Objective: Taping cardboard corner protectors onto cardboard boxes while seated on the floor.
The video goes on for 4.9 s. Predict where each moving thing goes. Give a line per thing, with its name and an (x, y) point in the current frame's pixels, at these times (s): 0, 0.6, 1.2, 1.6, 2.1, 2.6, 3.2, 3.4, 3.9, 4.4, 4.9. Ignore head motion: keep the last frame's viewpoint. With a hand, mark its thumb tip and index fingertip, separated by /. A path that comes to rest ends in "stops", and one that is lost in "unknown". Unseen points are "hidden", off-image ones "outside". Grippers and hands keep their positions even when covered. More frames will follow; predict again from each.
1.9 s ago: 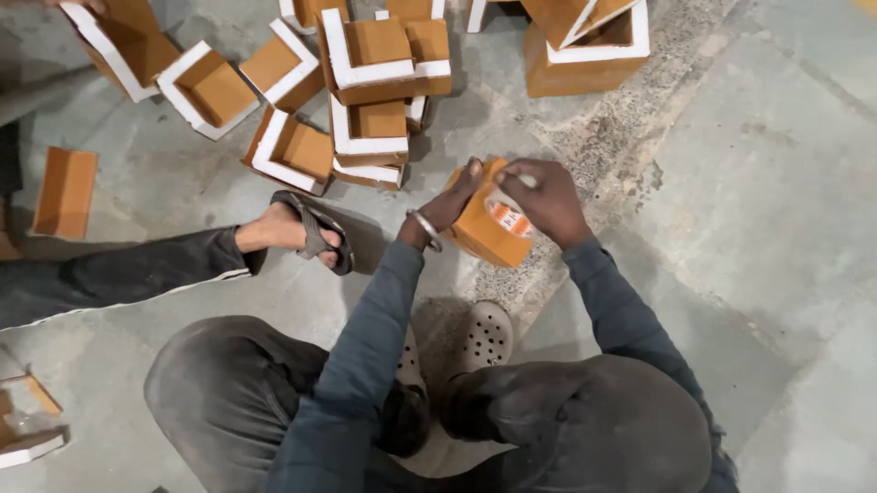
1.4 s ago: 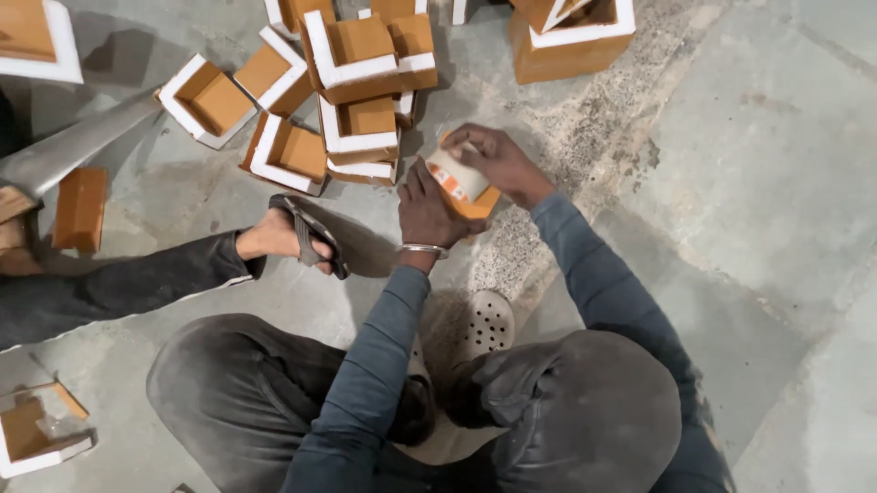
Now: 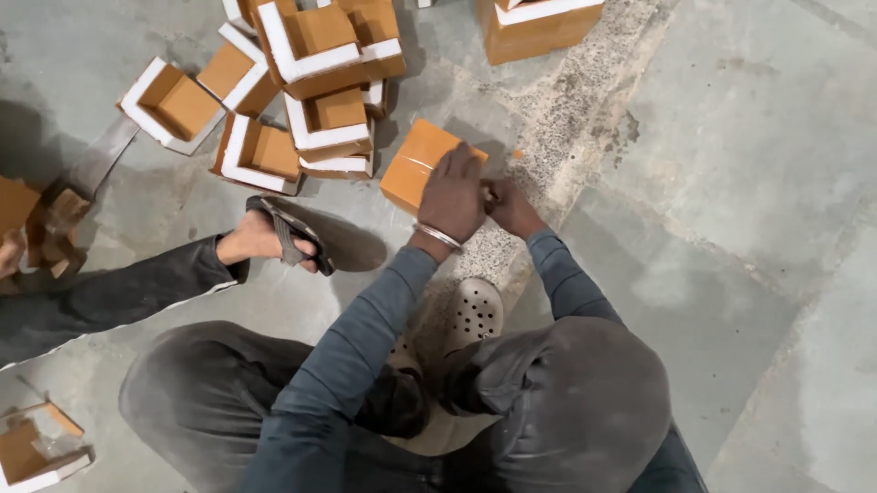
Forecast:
U-shaped joined cardboard protector: (426, 167) (421, 167) (421, 167) (421, 167) (424, 167) (437, 157) (446, 147) (447, 146) (447, 148) (451, 172) (472, 177)
roll of clear packing tape: (491, 196) (506, 206) (524, 219) (539, 234) (557, 251) (557, 251) (557, 251) (557, 251) (557, 251) (557, 251) hidden
left hand: (483, 189)/(474, 159) (487, 191)/(485, 191) (505, 212)/(498, 188) (509, 200)/(506, 203) (514, 206)/(514, 193) (428, 157)/(408, 124) (439, 180)/(415, 87) (441, 179)/(411, 88) (437, 177)/(409, 86) (420, 116)/(409, 132) (442, 142)/(432, 139)
right hand: (483, 204)/(476, 186) (468, 208)/(474, 186) (506, 234)/(502, 231) (526, 277)/(534, 233) (452, 196)/(433, 168) (468, 175)/(441, 170) (496, 154)/(484, 157) (500, 141)/(482, 151) (495, 175)/(469, 165) (492, 185)/(491, 167) (487, 175)/(503, 160)

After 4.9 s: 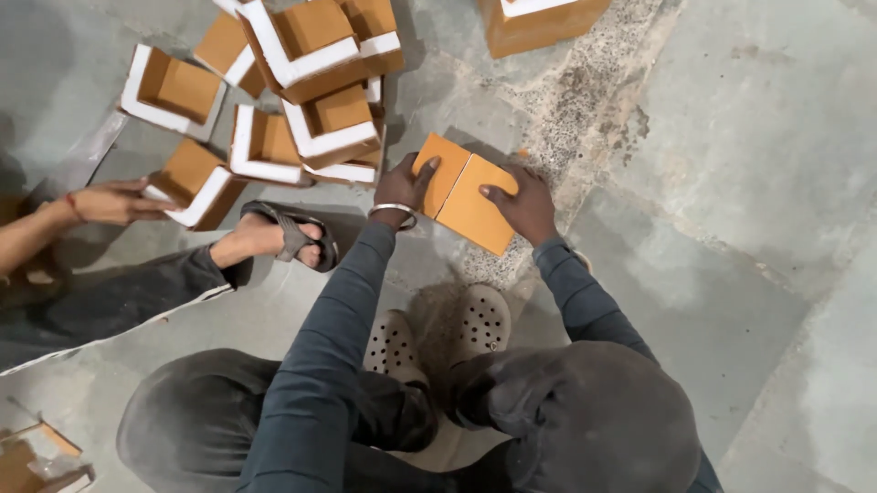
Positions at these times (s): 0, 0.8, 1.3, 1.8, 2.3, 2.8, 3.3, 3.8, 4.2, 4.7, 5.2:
U-shaped joined cardboard protector: (466, 194) (474, 200) (490, 201) (491, 211) (491, 225) (504, 218) (503, 220) (508, 221) (506, 209) stops
roll of clear packing tape: hidden hidden (553, 261) (593, 214) (528, 188) (556, 281) (552, 271) (555, 270) (548, 257) (554, 259) (553, 265)
left hand: (433, 160)/(422, 154) (470, 203)/(423, 149) (480, 205)/(434, 138) (487, 211)/(460, 129) (529, 166)/(532, 156) (479, 152)/(476, 151) (458, 145)/(462, 150) (469, 160)/(469, 157) (492, 239)/(464, 145) stops
right hand: (481, 191)/(497, 174) (484, 198)/(505, 178) (544, 275)/(553, 257) (589, 237)/(591, 222) (528, 203)/(524, 189) (551, 273)/(559, 280) (556, 262)/(556, 263) (560, 263)/(559, 267) (556, 248)/(551, 247) (542, 249)/(563, 247) (565, 254)/(565, 270)

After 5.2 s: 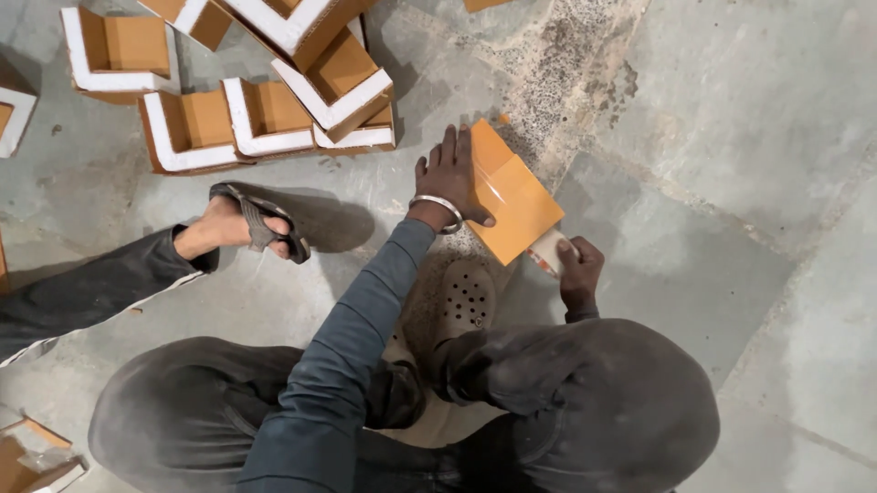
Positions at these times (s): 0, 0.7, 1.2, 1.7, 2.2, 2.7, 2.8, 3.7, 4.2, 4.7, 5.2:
U-shaped joined cardboard protector: (507, 193) (499, 200) (495, 208) (466, 169) (476, 158) (469, 154) (446, 137) (425, 139) (436, 136) (427, 133) (426, 132)
roll of clear packing tape: (550, 252) (543, 248) (544, 228) (459, 166) (522, 231) (509, 211) (502, 203) hidden hidden (556, 252) (540, 309)
left hand: (487, 227)/(461, 124) (504, 195)/(485, 132) (470, 174)/(449, 147) (478, 223)/(421, 131) (480, 222)/(423, 122) (488, 185)/(458, 118) (500, 205)/(489, 140) (489, 193)/(487, 183) (507, 174)/(503, 173) (496, 173)/(493, 173) (508, 175)/(504, 163)
right hand: (562, 241)/(562, 257) (540, 235)/(541, 244) (562, 201)/(543, 197) (464, 120)/(480, 87) (503, 200)/(501, 198) (493, 197)/(496, 190) (493, 187)/(487, 184) (473, 199)/(485, 169) (494, 200)/(502, 189) (514, 256)/(515, 236) (474, 209)/(460, 166)

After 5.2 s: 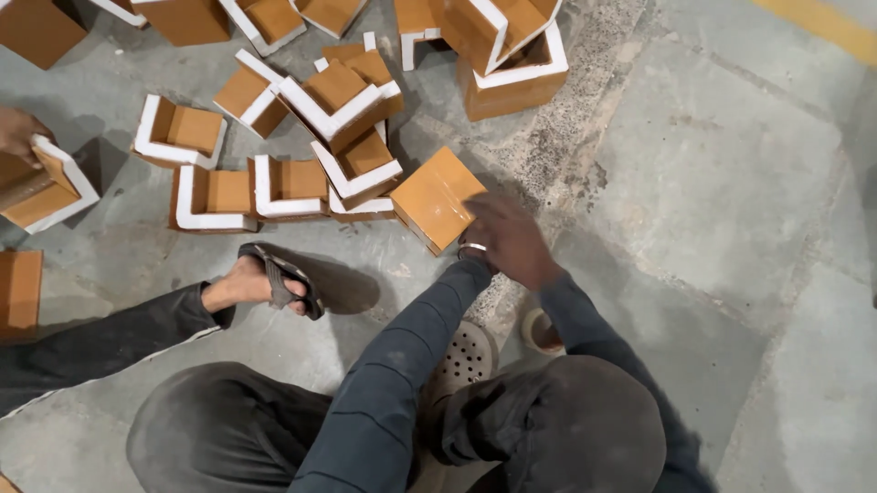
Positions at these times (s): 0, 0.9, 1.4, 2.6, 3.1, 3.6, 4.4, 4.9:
U-shaped joined cardboard protector: (438, 200) (445, 191) (455, 200) (625, 103) stops
small foam-lined cardboard corner protector: (332, 100) (332, 100) (332, 100) (478, 193) (483, 261) stops
left hand: (507, 238)/(504, 229) (445, 220)/(421, 146) (447, 219)/(426, 156) (468, 224)/(470, 194) (298, 340)/(291, 326) outside (333, 213)/(337, 219) (302, 87)/(291, 90)
right hand: (478, 244)/(468, 208) (488, 214)/(485, 194) (465, 205)/(457, 202) (474, 228)/(499, 184) unknown

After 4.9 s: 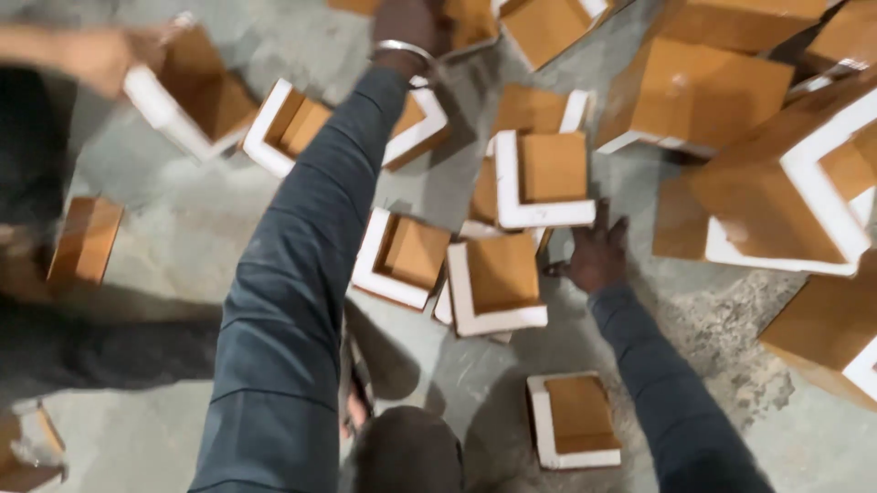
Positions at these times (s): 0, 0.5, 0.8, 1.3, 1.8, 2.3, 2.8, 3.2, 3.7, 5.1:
small foam-lined cardboard corner protector: (573, 419) (573, 419) (573, 419) (573, 419) (573, 419) (573, 419) (638, 394) (647, 393) (646, 434) (616, 384)
larger foam-lined cardboard corner protector: hidden outside (420, 17) outside outside (629, 479) (573, 425) (568, 406) (566, 410) (559, 393)
left hand: (449, 21)/(432, 16) (425, 4)/(399, 8) (427, 49)/(415, 43) (610, 440)/(613, 406) (610, 347)/(599, 302) (580, 408)/(569, 292) (569, 399)/(537, 321) (546, 399)/(529, 362) (547, 401)/(533, 369) (539, 394)/(526, 370)
right hand: (550, 273)/(577, 213) (540, 273)/(569, 215) (544, 252)/(560, 191) (694, 429)/(740, 328) (726, 483)/(784, 482) (593, 435)/(617, 398) (596, 419)/(622, 395) (604, 414)/(608, 399) (592, 457)/(604, 436) (617, 386)/(676, 378)

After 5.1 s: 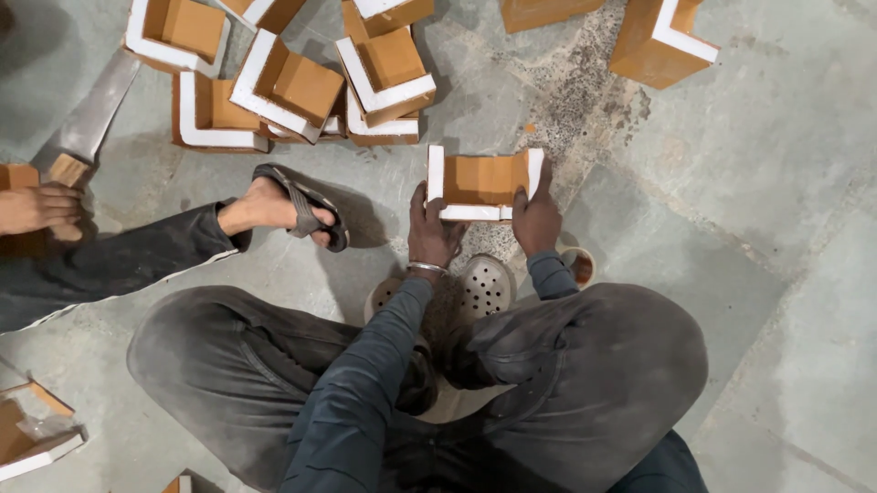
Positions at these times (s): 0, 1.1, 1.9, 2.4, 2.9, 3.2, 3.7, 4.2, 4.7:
roll of clear packing tape: (578, 266) (578, 266) (582, 269) (584, 272) (561, 195) (538, 182) (562, 214) (549, 206) (545, 215)
larger foam-lined cardboard corner protector: (459, 183) (462, 184) (467, 159) (473, 163) (462, 159) (459, 163) stops
left hand: (464, 224)/(442, 202) (466, 171)/(427, 162) (502, 211)/(447, 134) (507, 214)/(452, 136) (503, 163)/(477, 128) (542, 198)/(531, 143) (424, 124)/(424, 123) (411, 139)/(412, 142) (421, 152)/(418, 161)
right hand: (521, 190)/(554, 156) (503, 199)/(523, 171) (559, 198)/(554, 185) (572, 267)/(580, 254) (561, 223)/(562, 209) (533, 203)/(531, 185) (544, 205)/(550, 192) (543, 202)/(545, 208) (535, 209)/(539, 211)

